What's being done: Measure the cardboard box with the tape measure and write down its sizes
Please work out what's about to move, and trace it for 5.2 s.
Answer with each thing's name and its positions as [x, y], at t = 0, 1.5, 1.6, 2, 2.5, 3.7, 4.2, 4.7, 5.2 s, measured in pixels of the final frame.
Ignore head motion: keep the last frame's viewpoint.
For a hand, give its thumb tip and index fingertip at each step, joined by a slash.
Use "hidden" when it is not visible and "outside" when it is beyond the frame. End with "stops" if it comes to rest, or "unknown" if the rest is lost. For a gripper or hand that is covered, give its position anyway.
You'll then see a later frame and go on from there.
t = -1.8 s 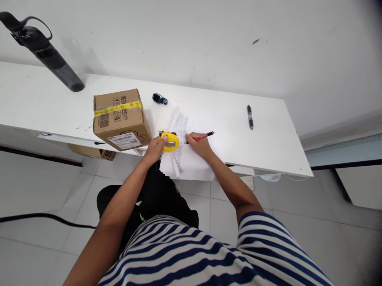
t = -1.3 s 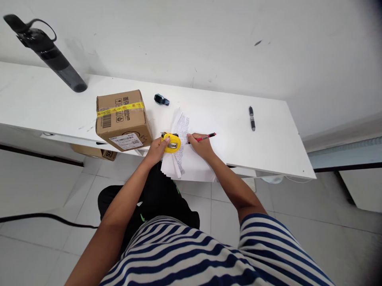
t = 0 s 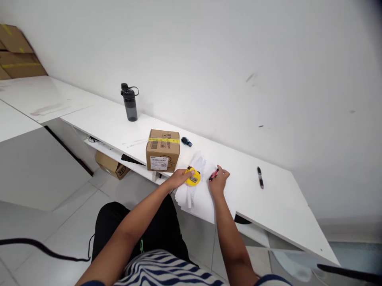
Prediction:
yellow tape measure: [193, 177] hidden [154, 138] [187, 141] [179, 140] [167, 143] [180, 153] [185, 160] [177, 147]
red pen: [214, 174] [195, 174] stops
small cardboard box with yellow tape: [163, 150] hidden [163, 159] [165, 155] [165, 155] hidden [167, 158] [170, 156] [167, 157]

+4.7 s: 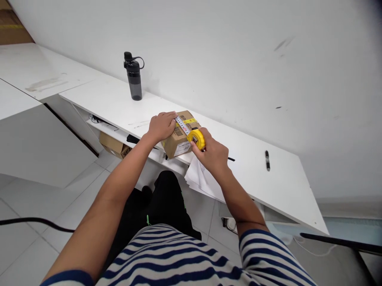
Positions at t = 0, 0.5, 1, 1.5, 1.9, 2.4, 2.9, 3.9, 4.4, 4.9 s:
yellow tape measure: [197, 139] [189, 126] [190, 99] [161, 118] [156, 118] [189, 122] [200, 125] [188, 167] [205, 152] [201, 151]
red pen: [208, 153] [208, 153] [208, 153] [208, 153] [208, 153] [208, 153] [208, 153] [208, 153] [208, 138] hidden
small cardboard box with yellow tape: [180, 135] [177, 137] [173, 133] [166, 137] [170, 140] [170, 135] [170, 134] [166, 128] stops
left hand: [175, 122]/[180, 116] [174, 123]/[178, 115] [156, 125]/[154, 113] [149, 124]/[150, 122] [155, 128]/[150, 118] [154, 128]/[153, 120] [153, 127]/[152, 119] [189, 171]/[191, 160] [210, 152]/[205, 155] [205, 150]/[201, 153]
right hand: [192, 142]/[198, 130] [184, 129]/[193, 114] [183, 105]/[190, 92] [159, 125]/[158, 111] [154, 122]/[153, 109] [186, 129]/[186, 117] [198, 132]/[199, 120] [200, 180]/[188, 156] [217, 142]/[215, 140] unknown

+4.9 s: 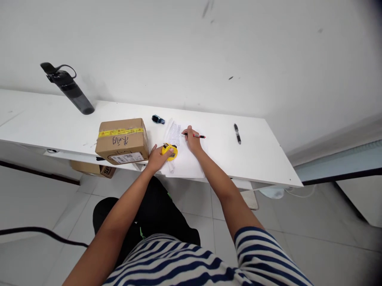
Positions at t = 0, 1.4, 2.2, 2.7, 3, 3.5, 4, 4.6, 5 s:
yellow tape measure: [169, 152] [167, 152] [168, 151] [167, 152] [168, 152] [168, 152] [169, 154] [89, 144] [100, 135]
red pen: hidden [190, 141] [192, 140] [193, 139] [191, 140] [192, 141] [194, 142] [159, 145] [159, 145]
small cardboard box with yellow tape: [122, 141] [122, 141] [122, 141] [122, 141] [122, 141] [122, 141] [122, 141] [122, 141] [131, 153]
left hand: [172, 149]/[171, 152] [170, 150]/[170, 153] [171, 148]/[168, 152] [170, 150]/[167, 154] [171, 149]/[167, 155] [172, 152]/[170, 154] [173, 156]/[170, 154] [57, 169]/[64, 130] [107, 148]/[99, 137]

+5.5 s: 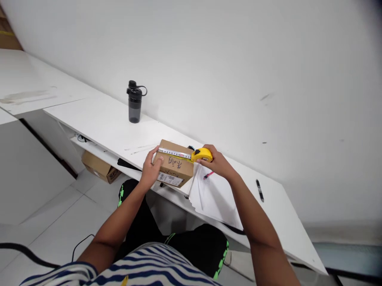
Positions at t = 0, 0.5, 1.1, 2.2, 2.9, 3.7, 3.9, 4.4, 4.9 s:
yellow tape measure: [202, 155] [209, 160] [208, 158] [208, 159] [208, 160] [208, 161] [204, 159] [186, 131] [181, 137]
small cardboard box with yellow tape: [174, 164] [175, 162] [176, 162] [177, 162] [177, 161] [177, 159] [177, 161] [183, 162] [184, 165]
left hand: [160, 158]/[159, 147] [162, 155]/[159, 145] [163, 155]/[160, 145] [163, 155]/[160, 145] [163, 155]/[160, 145] [163, 155]/[159, 146] [162, 154]/[160, 145] [171, 154]/[158, 145] [176, 151]/[170, 135]
right hand: [197, 161]/[200, 151] [204, 165]/[206, 155] [204, 164]/[205, 154] [204, 165]/[206, 155] [203, 166]/[206, 156] [203, 167]/[207, 158] [198, 163]/[200, 153] [181, 136]/[185, 123] [177, 140]/[184, 127]

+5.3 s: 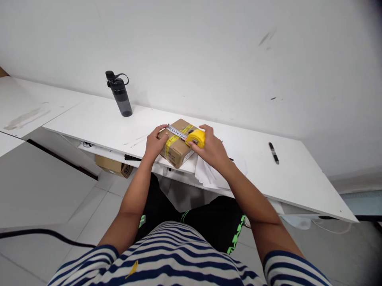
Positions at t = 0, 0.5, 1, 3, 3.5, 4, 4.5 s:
yellow tape measure: [196, 138] [205, 147] [208, 148] [210, 174] [205, 173] [205, 163] [206, 162]
red pen: [215, 146] [215, 146] [215, 146] [215, 146] [215, 146] [230, 153] [229, 153]
small cardboard box with yellow tape: [177, 144] [181, 142] [181, 142] [172, 133] stops
right hand: [189, 142]/[196, 127] [197, 152]/[207, 136] [200, 152]/[210, 137] [217, 178]/[205, 170] [228, 145]/[224, 136] [224, 142]/[218, 148] [218, 147]/[217, 155]

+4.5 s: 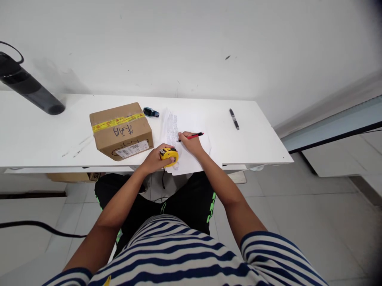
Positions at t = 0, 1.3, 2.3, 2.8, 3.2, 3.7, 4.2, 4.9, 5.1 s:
yellow tape measure: [169, 155] [169, 155] [169, 156] [169, 156] [169, 156] [170, 156] [167, 155] [126, 147] [121, 153]
red pen: [191, 137] [193, 137] [194, 136] [183, 130] [181, 125] [179, 125] [178, 125] [158, 145] [158, 145]
left hand: [174, 159]/[173, 150] [175, 160]/[173, 149] [175, 160]/[173, 150] [175, 161]/[173, 150] [175, 160]/[173, 150] [175, 160]/[173, 150] [175, 162]/[172, 149] [103, 166]/[114, 165] [97, 162]/[107, 170]
right hand: [178, 133]/[180, 142] [181, 133]/[184, 142] [183, 130]/[183, 138] [187, 130]/[189, 123] [187, 129]/[189, 123] [185, 130]/[186, 123] [190, 128]/[188, 123] [120, 163]/[130, 131] [116, 170]/[122, 133]

